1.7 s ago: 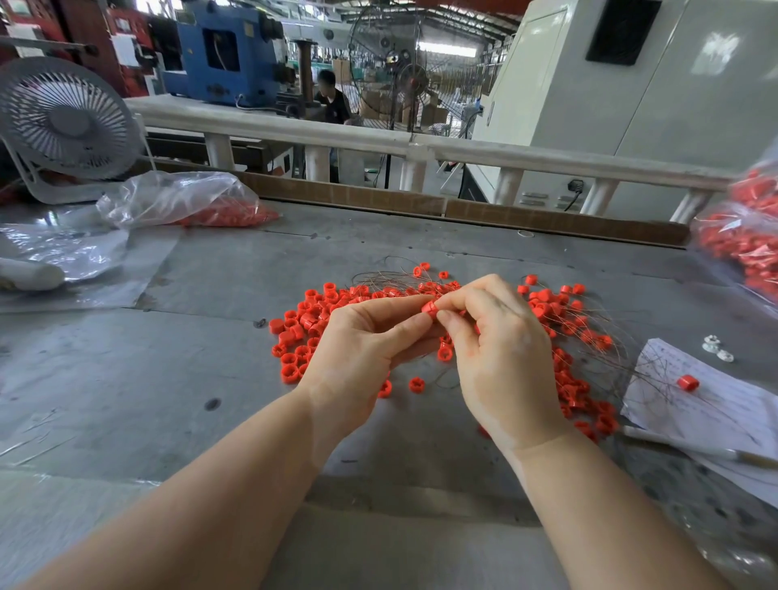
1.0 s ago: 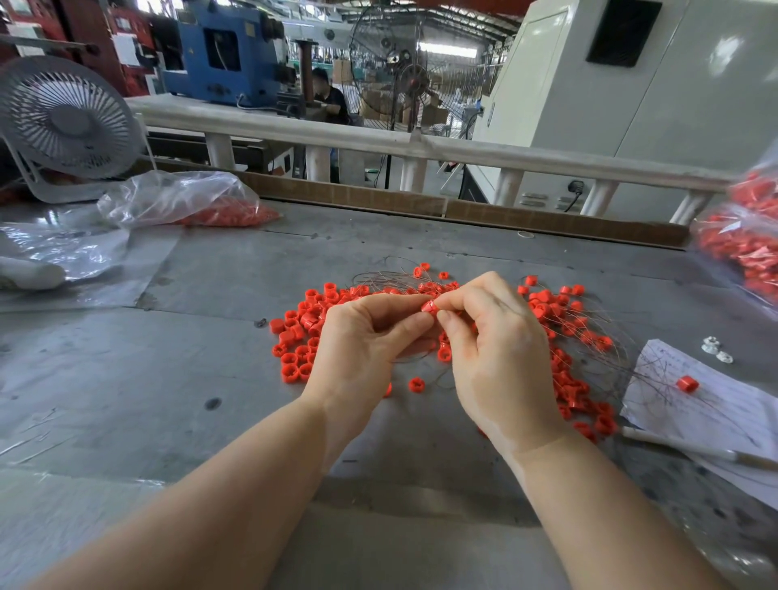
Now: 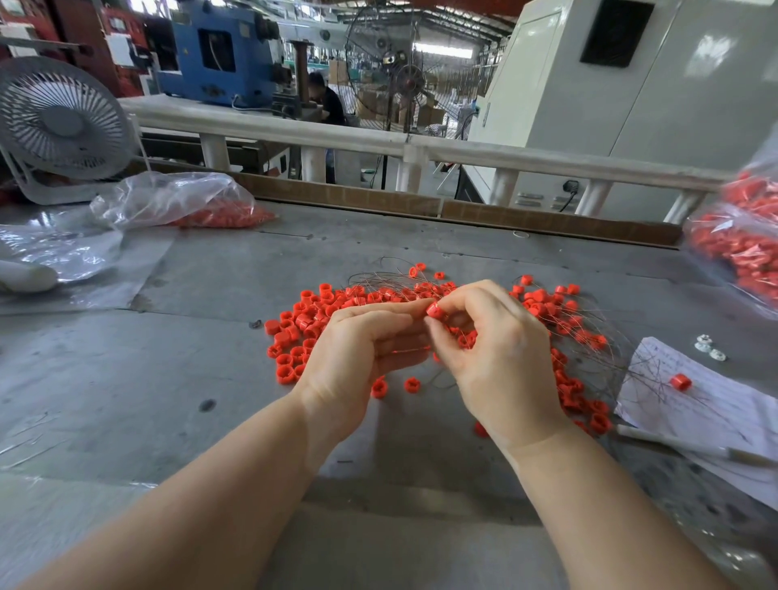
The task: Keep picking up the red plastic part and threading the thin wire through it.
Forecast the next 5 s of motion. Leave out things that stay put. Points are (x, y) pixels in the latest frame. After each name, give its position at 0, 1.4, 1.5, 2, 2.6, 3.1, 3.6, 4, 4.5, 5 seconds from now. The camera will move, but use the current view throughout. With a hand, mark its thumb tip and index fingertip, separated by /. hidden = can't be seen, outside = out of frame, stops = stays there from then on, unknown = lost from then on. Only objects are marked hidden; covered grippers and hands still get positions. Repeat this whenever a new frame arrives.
red plastic cap: (434, 311) (421, 307) (421, 305) (420, 299) (426, 300) (426, 301) (428, 301) (429, 301) (420, 296) (415, 301)
thin metal wire: hidden (408, 356) (407, 356) (450, 271) (452, 265) (439, 252) (450, 256) (452, 258) (411, 352) hidden
left hand: (405, 322)/(440, 307) (423, 316)/(437, 304) (418, 313)/(437, 302) (423, 311)/(437, 293) (431, 317)/(436, 293) (432, 316)/(439, 292) (431, 313)/(439, 296) (431, 311)/(439, 291) (416, 301)/(437, 291) (411, 298)/(438, 302)
right hand: (436, 315)/(441, 317) (434, 313)/(431, 313) (429, 312)/(434, 307) (423, 306)/(431, 304) (435, 301)/(434, 305) (432, 303)/(431, 308) (428, 304)/(438, 306) (429, 303)/(441, 307) (421, 302)/(426, 302) (412, 305)/(412, 295)

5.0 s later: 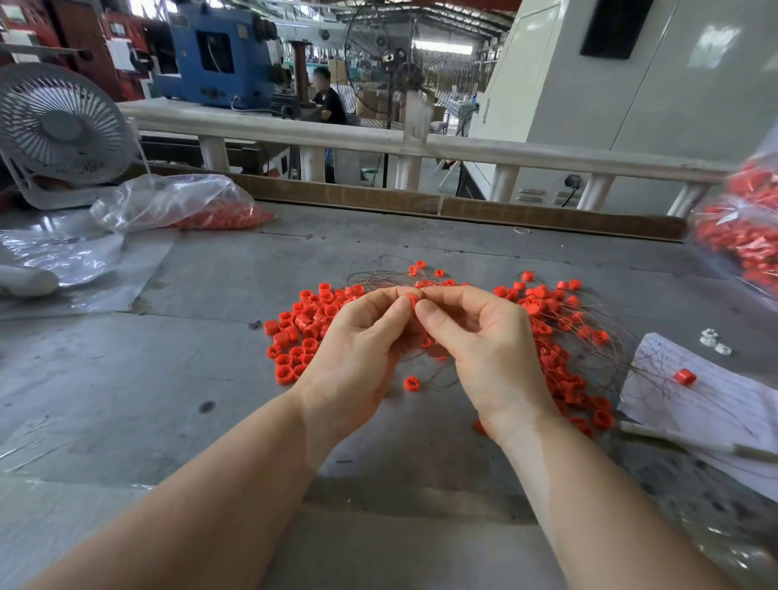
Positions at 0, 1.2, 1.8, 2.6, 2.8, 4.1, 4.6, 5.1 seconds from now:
red plastic cap: (413, 299) hidden (418, 305) (424, 303) hidden hidden (447, 307) (458, 310)
thin metal wire: hidden hidden (428, 297) (430, 299) (425, 294) (436, 250) (422, 349) (442, 303)
left hand: (409, 297)/(436, 300) (428, 303)/(447, 307) (417, 305)/(434, 302) (416, 306)/(426, 294) (421, 305)/(421, 287) (437, 318)/(443, 304) (450, 324)/(447, 306) (434, 311)/(436, 307)
right hand: (410, 303)/(410, 293) (416, 300)/(415, 296) (432, 292)/(429, 298) (431, 300)/(434, 296) (429, 294)/(427, 297) (433, 302)/(426, 306) (451, 279)/(433, 310) (449, 288)/(448, 286)

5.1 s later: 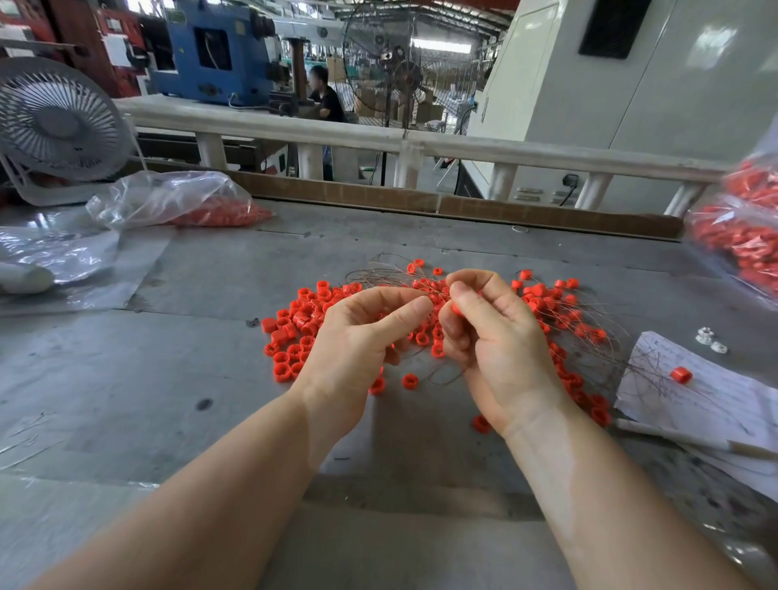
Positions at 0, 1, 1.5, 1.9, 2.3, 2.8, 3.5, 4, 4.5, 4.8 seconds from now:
red plastic cap: (456, 308) (446, 306) (433, 309) (438, 313) (431, 309) (419, 304) (415, 303) (416, 300) (419, 296) (427, 293)
thin metal wire: (440, 300) (378, 261) (371, 261) (379, 270) (389, 270) (397, 262) (409, 251) (399, 245) hidden hidden
left hand: (432, 308)/(434, 305) (452, 331)/(438, 296) (449, 321)/(441, 295) (459, 328)/(447, 299) (440, 321)/(441, 296) (438, 312)/(432, 295) (427, 312)/(427, 299) (427, 313)/(431, 299) (414, 296)/(431, 314) (418, 293)/(439, 304)
right hand: (447, 286)/(446, 283) (451, 276)/(419, 278) (432, 285)/(399, 286) (434, 290)/(409, 288) (429, 296)/(403, 284) (421, 299)/(466, 226) (413, 306)/(416, 296) (423, 296)/(417, 295) (417, 306)/(409, 273) (417, 298)/(424, 286)

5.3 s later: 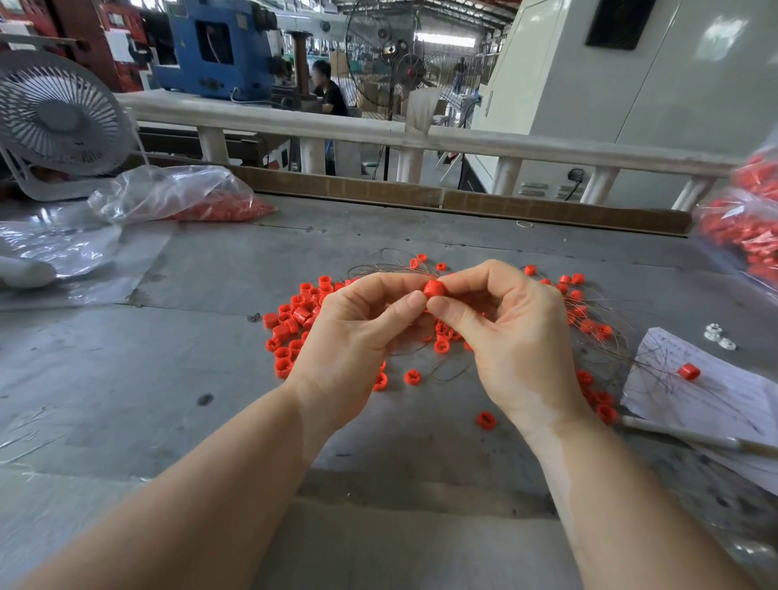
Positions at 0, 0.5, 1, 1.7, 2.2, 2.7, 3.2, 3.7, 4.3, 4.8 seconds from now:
red plastic cap: (434, 288) (434, 293) (436, 302) (421, 296) (426, 295) hidden hidden hidden (427, 285) (419, 293)
thin metal wire: hidden hidden hidden (407, 350) (408, 349) hidden hidden hidden (415, 333) (406, 338)
left hand: (427, 301)/(445, 291) (422, 300)/(432, 299) (435, 306)/(441, 299) (422, 308)/(419, 275) (435, 310)/(426, 297) (432, 303)/(434, 293) (432, 311)/(444, 315) (437, 303)/(441, 314) (425, 295)/(441, 296) (413, 276)/(433, 308)
right hand: (420, 294)/(429, 287) (423, 300)/(434, 295) (421, 311)/(432, 310) (428, 295)/(416, 281) (423, 297)/(429, 293) (421, 305)/(423, 306) (403, 307)/(401, 317) (407, 295)/(399, 316) (432, 289)/(430, 282) (425, 296)/(418, 299)

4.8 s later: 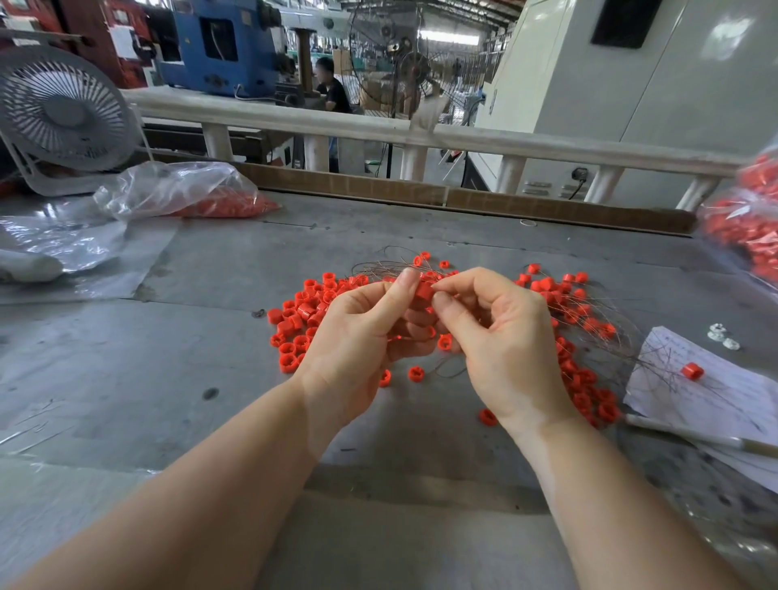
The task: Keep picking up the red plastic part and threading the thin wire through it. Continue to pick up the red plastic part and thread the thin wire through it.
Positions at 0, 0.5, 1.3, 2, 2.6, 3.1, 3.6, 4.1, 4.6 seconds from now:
red plastic cap: (424, 290) (419, 290) (413, 290) (537, 301) stops
thin metal wire: (411, 335) (423, 326) (471, 288) (579, 301) hidden hidden hidden hidden hidden
left hand: (418, 273)/(438, 305) (432, 298)/(438, 309) (396, 277)/(409, 286) (403, 303)/(407, 307) (399, 324)/(407, 314) (374, 317)/(376, 296) (397, 326)/(401, 313) (405, 331)/(404, 319) (411, 330)/(405, 321)
right hand: (430, 293)/(423, 296) (436, 294)/(423, 294) (520, 273)/(511, 280) (626, 321)/(612, 298) (459, 326)/(438, 317) (443, 339)/(426, 328) (448, 335)/(411, 324) (443, 332)/(403, 297) (441, 333)/(416, 328)

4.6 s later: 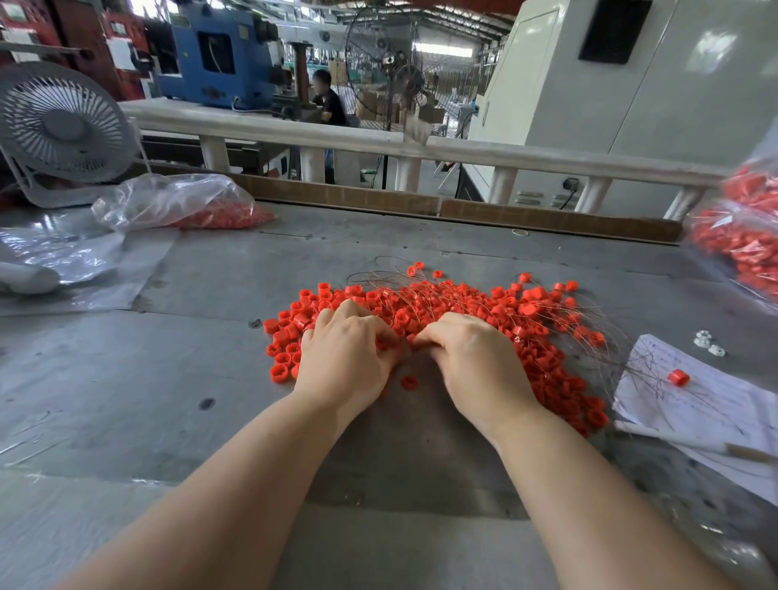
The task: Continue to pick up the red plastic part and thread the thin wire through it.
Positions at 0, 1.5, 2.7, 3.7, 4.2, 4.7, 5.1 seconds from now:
thin metal wire: hidden (428, 306) (484, 259) (456, 272) (433, 288) stops
left hand: (405, 339)/(399, 330) (415, 321)/(407, 317) (433, 317)/(439, 290) (430, 318)/(428, 282) (430, 320)/(427, 289) (425, 317)/(426, 289) (426, 314)/(421, 277)
right hand: (434, 342)/(410, 336) (448, 299)/(445, 302) (519, 255)/(503, 257) (477, 272)/(468, 274) (433, 294)/(430, 295) stops

